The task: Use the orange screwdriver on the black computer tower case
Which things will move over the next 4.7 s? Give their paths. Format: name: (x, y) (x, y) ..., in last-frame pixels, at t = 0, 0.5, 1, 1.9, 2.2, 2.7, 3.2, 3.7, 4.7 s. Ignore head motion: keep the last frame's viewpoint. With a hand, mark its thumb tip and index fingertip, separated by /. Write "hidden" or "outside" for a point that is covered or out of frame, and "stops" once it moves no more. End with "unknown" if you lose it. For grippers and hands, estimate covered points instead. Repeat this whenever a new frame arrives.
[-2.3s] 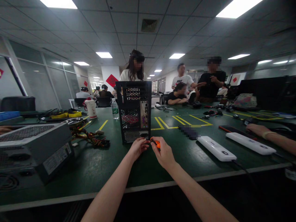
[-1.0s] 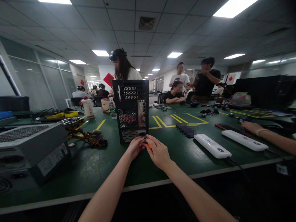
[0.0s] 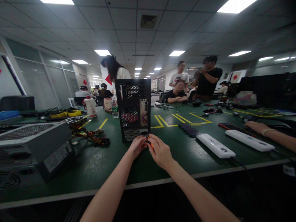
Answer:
orange and black screwdriver: (151, 144) (153, 141) (153, 142) (153, 141) (151, 144) (147, 146) (146, 148) (146, 143) (147, 149)
right hand: (150, 147)/(148, 140) (153, 145)/(151, 139) (151, 144)/(152, 140) (152, 144)/(152, 137) (150, 146)/(149, 139) (147, 147)/(144, 142) (143, 149)/(147, 146) (145, 149)/(146, 149) (145, 148)/(146, 147)

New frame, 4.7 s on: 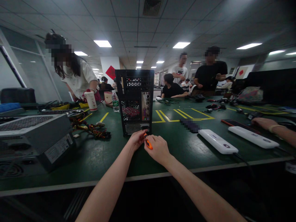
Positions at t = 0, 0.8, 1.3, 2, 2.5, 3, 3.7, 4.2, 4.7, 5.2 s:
orange and black screwdriver: (148, 143) (149, 142) (148, 143) (148, 143) (148, 141) (147, 137) (146, 138) (146, 136) stops

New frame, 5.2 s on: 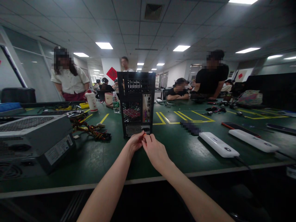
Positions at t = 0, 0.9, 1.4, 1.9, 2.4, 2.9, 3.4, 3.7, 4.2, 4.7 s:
orange and black screwdriver: (145, 139) (146, 144) (146, 145) (147, 146) (148, 143) (147, 145) (151, 147) (158, 145) (157, 144) (156, 141)
left hand: (144, 131)/(145, 134) (145, 131)/(144, 135) (145, 132)/(145, 134) (145, 132)/(145, 134) (145, 131)/(145, 134) (145, 132)/(144, 135) (147, 132)/(147, 136) (152, 135)/(153, 135) (152, 135)/(154, 134) (153, 132)/(155, 134)
right hand: (144, 142)/(144, 139) (145, 144)/(144, 140) (145, 145)/(144, 141) (147, 146)/(143, 141) (148, 146)/(145, 140) (148, 147)/(144, 141) (151, 148)/(148, 143) (157, 146)/(154, 142) (156, 145)/(153, 140) (156, 141)/(155, 137)

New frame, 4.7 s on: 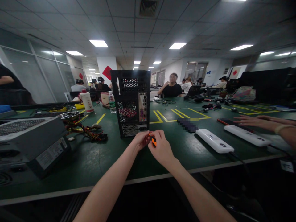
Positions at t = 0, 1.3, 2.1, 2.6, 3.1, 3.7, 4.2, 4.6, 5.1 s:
left hand: (150, 131)/(152, 133) (145, 132)/(146, 131) stops
right hand: (152, 141)/(151, 136) (154, 140)/(154, 139) (155, 139)/(157, 140) (154, 142)/(153, 142) (152, 140)/(153, 141) (153, 143)/(153, 142) (155, 143)/(155, 142) (155, 140)/(156, 138) (152, 142)/(153, 138)

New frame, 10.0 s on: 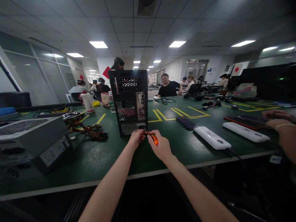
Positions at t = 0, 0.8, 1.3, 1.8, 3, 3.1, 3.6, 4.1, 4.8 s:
left hand: (144, 130)/(144, 130) (144, 130)/(144, 130) (144, 130)/(145, 130) (144, 130)/(144, 130) (149, 131)/(149, 134) stops

